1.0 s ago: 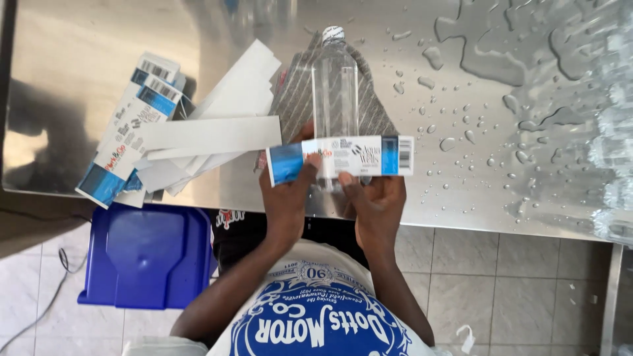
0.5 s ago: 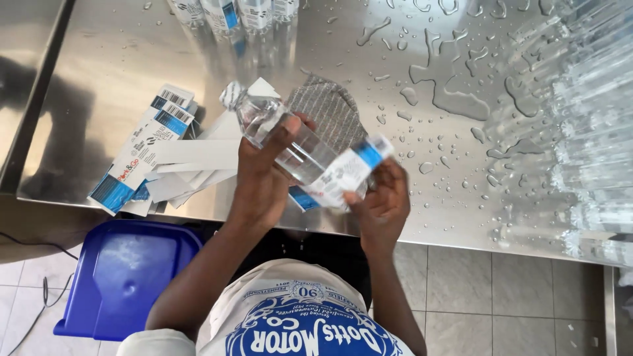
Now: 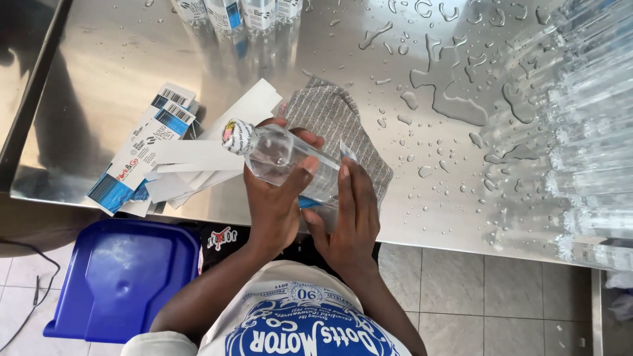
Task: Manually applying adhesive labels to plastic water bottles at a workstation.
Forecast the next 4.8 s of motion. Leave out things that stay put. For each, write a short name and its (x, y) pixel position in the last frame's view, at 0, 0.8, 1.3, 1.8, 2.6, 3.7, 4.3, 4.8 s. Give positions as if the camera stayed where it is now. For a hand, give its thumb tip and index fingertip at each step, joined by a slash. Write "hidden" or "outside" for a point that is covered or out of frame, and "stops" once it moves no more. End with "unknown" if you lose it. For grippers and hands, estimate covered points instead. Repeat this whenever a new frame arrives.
clear plastic water bottle: (289, 168) (386, 203) (398, 229) (336, 246) outside hidden hidden hidden
blue and white adhesive label: (331, 193) (308, 190) (351, 176) (318, 188) (164, 40) hidden hidden hidden
clear plastic water bottle: hidden hidden hidden hidden hidden hidden (557, 89) (332, 142)
pile of white label backing strips: (210, 151) (210, 151) (210, 151) (210, 151) (210, 151) (210, 151) (222, 146) (217, 150)
left hand: (316, 164)/(284, 124) (399, 239)/(401, 158) (344, 200)/(343, 185) (322, 189)/(320, 174) (193, 50)/(136, 13) (200, 148)/(175, 76) (282, 174)/(278, 145) (295, 177)/(299, 157)
right hand: (303, 214)/(343, 167) (351, 219)/(387, 170) (350, 236)/(405, 198) (337, 237)/(344, 221) (380, 203)/(419, 152) (622, 67)/outside (539, 81)/outside (322, 110)/(327, 74)

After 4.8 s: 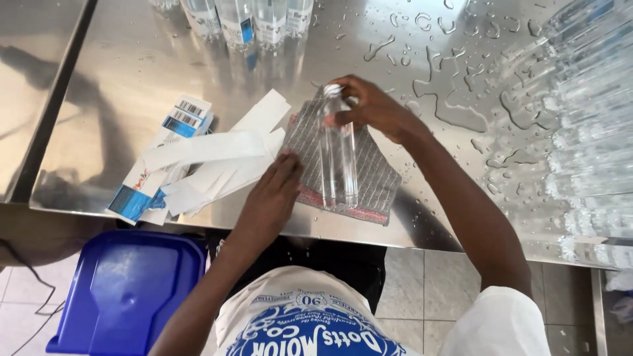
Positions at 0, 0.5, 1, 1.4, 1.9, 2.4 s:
grey striped cloth with pink edge: (344, 166) (344, 166) (341, 154) (343, 147) (342, 137) (340, 149)
left hand: (302, 186)/(305, 166) (294, 168)/(275, 164) (325, 168)/(322, 154) (341, 165)/(343, 146) (338, 182)/(345, 151) (317, 179)/(323, 154)
right hand: (328, 120)/(331, 86) (383, 159)/(396, 144) (364, 182)/(361, 165) (349, 187)/(349, 171) (354, 163)/(355, 138) (372, 202)/(368, 190)

